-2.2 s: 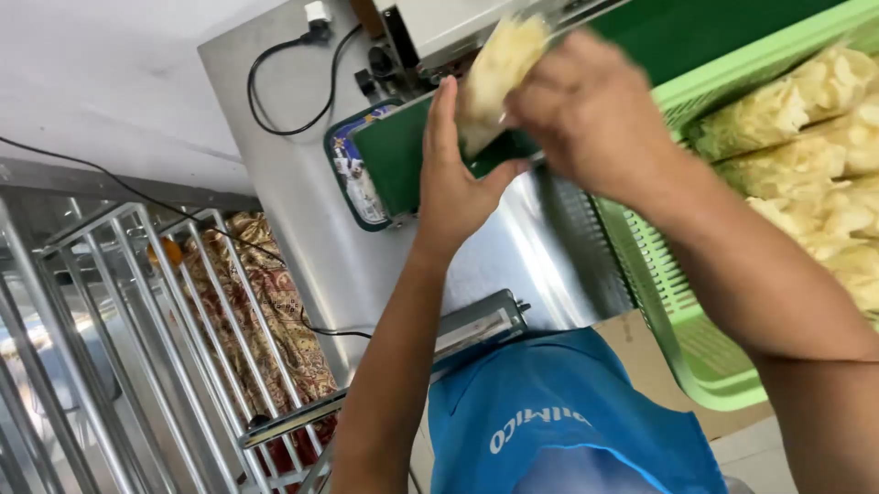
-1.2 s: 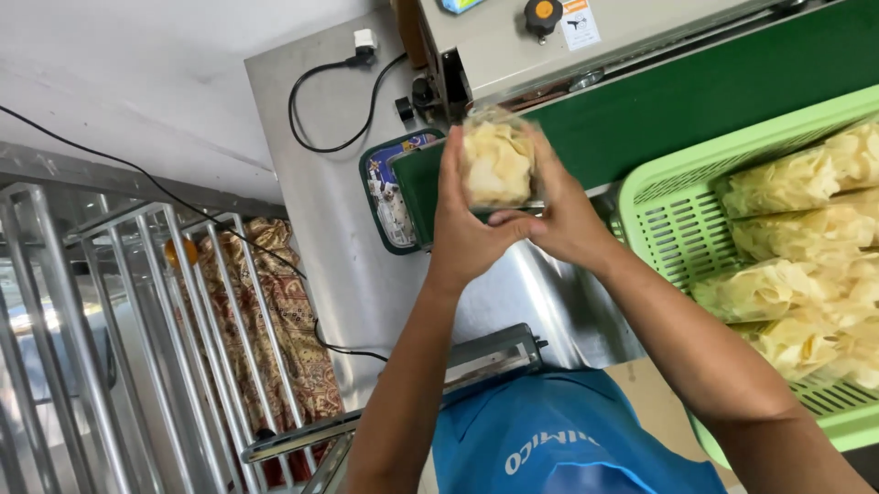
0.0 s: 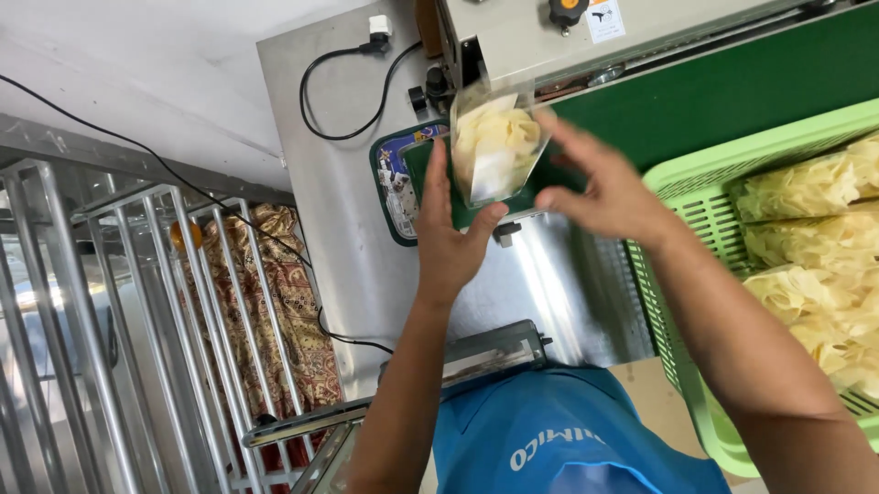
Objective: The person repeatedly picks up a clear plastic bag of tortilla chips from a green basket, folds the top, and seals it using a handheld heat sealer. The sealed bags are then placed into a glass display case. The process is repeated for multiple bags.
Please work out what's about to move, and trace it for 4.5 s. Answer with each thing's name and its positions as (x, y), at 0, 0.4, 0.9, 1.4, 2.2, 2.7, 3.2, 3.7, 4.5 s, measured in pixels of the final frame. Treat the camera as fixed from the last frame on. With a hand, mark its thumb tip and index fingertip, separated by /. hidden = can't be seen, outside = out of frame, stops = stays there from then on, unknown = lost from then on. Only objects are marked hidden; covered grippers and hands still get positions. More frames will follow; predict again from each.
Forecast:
clear bag of chips with yellow label: (494, 144) (495, 137) (512, 129) (511, 142) (520, 121) (524, 146) (538, 175) (532, 194) (535, 204)
left hand: (508, 206)/(436, 144) (486, 165)/(470, 149) (491, 155)/(478, 131) (500, 162)/(474, 141) (516, 151)/(497, 143) (524, 183)/(513, 180) (543, 215)/(531, 214) (502, 186)/(496, 167) (515, 169)/(512, 163)
right hand: (535, 200)/(543, 117) (518, 157)/(524, 139) (516, 153)/(541, 139) (514, 156)/(536, 149) (530, 149)/(543, 139) (537, 181)/(542, 175) (556, 209)/(568, 198) (552, 201)/(560, 190) (555, 193)/(563, 182)

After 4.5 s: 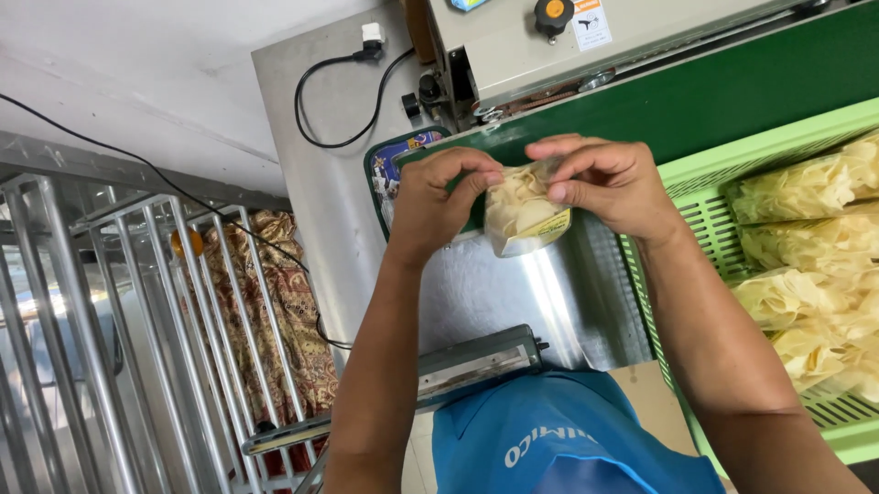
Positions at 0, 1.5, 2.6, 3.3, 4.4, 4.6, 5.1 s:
clear bag of chips with yellow label: (525, 209) (493, 221) (509, 193) (519, 203) (516, 191) stops
left hand: (503, 174)/(500, 169) (465, 176)/(472, 180) (504, 188)/(496, 179) (519, 189)/(508, 173) (495, 174)/(477, 166) (505, 173)/(497, 169) (502, 177)/(507, 136)
right hand: (545, 197)/(552, 187) (503, 185)/(505, 182) (519, 186)/(530, 163) (519, 178)/(518, 172) (523, 162)/(532, 136) (525, 166)/(530, 149) (529, 162)/(528, 152)

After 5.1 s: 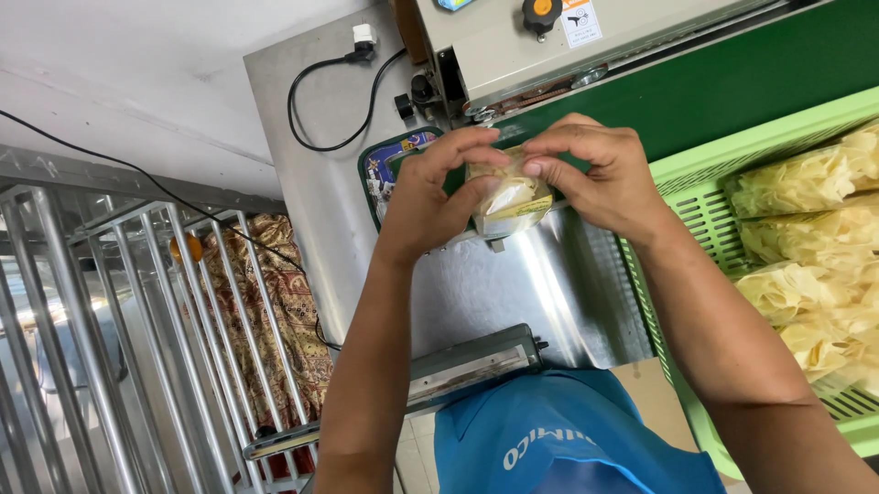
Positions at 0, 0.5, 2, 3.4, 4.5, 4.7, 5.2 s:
clear bag of chips with yellow label: (511, 195) (510, 190) (511, 196) (459, 319) (461, 342) (459, 342) (460, 333)
left hand: (496, 179)/(500, 138) (496, 151)/(478, 140) (501, 166)/(499, 157) (463, 366)/(461, 367) (469, 401)/(472, 395) (472, 413)/(470, 400) (484, 417)/(481, 395)
right hand: (523, 163)/(521, 154) (520, 152)/(520, 143) (536, 157)/(530, 162) (490, 351)/(490, 360) (497, 389)/(493, 387) (495, 390)/(491, 387) (499, 389)/(498, 385)

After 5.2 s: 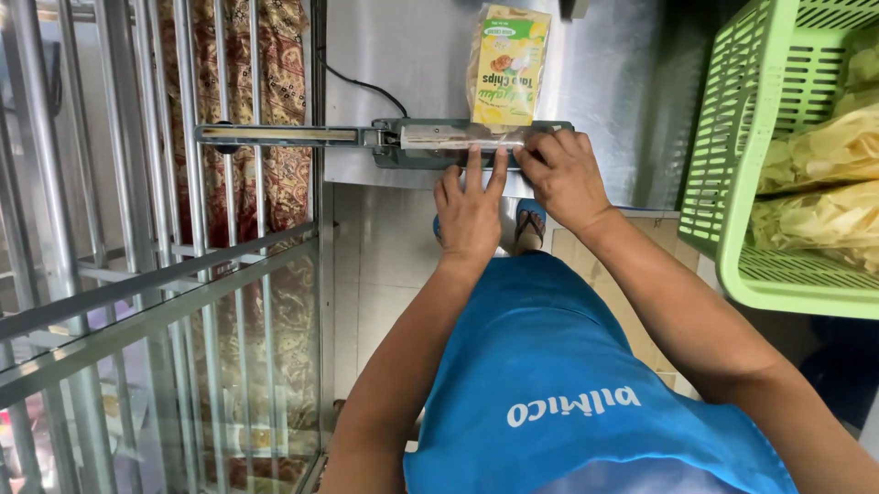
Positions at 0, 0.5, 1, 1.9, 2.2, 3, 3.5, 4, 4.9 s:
clear bag of chips with yellow label: (508, 70) (506, 71) (507, 68) (513, 76) (506, 52) (509, 68) stops
blue-grey hinged heat sealer: (419, 143) (419, 143) (419, 143) (424, 146) (432, 138) (459, 145) stops
left hand: (488, 193)/(502, 153) (487, 193)/(499, 152) (487, 197)/(502, 151) (480, 206)/(489, 197) (494, 212)/(510, 153) (503, 206)/(513, 159) (509, 206)/(512, 158) stops
right hand: (522, 158)/(521, 157) (522, 155)/(520, 156) (521, 132)/(521, 131) (330, 153)/(317, 124) (508, 163)/(479, 84) (516, 100)/(546, 117) (521, 97)/(543, 116) (523, 95)/(549, 120) (528, 92)/(550, 120)

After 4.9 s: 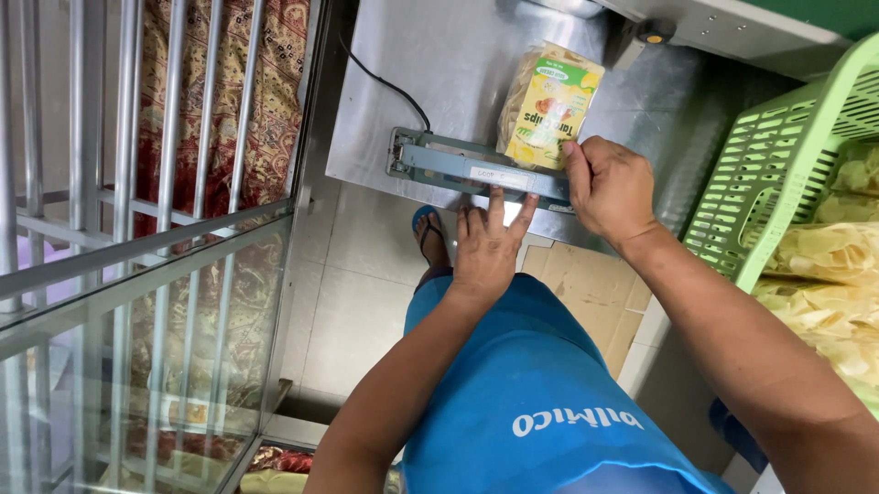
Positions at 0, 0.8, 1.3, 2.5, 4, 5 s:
clear bag of chips with yellow label: (549, 108) (536, 75) (547, 112) (551, 109) outside hidden
blue-grey hinged heat sealer: (478, 167) (418, 202) (426, 173) (438, 187) stops
left hand: (518, 239)/(533, 198) (503, 236)/(530, 194) (485, 239)/(499, 213) (569, 126)/(536, 73) unknown
right hand: (569, 144)/(582, 174) (563, 216)/(475, 147) (281, 172)/(256, 131) (552, 194)/(541, 181) (426, 280)/(418, 254) (666, 284)/(655, 283)

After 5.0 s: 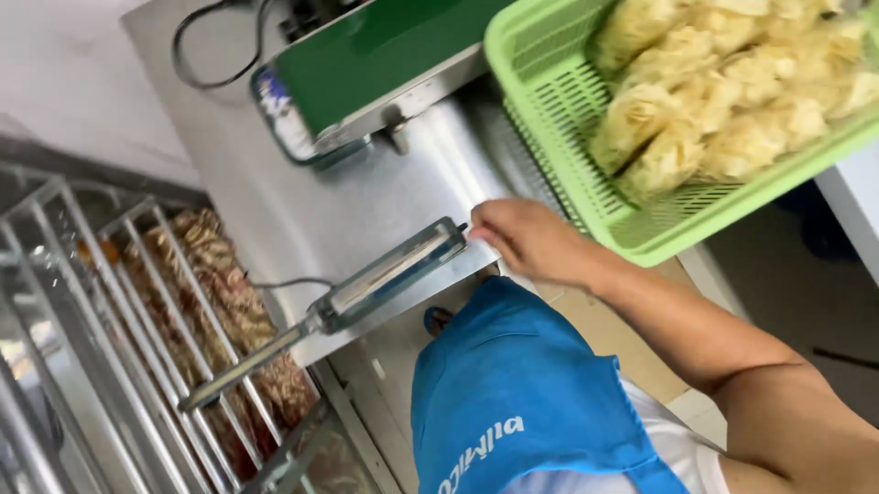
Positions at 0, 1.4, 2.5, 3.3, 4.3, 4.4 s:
clear bag of chips with yellow label: (635, 121) (380, 59) (385, 89) (379, 68) (354, 50) (356, 48)
left hand: (86, 454)/(64, 401) (384, 26)/outside (385, 31)/outside (353, 25)/outside outside outside
right hand: (472, 231)/(476, 234) outside (407, 10)/outside (382, 44)/outside outside outside

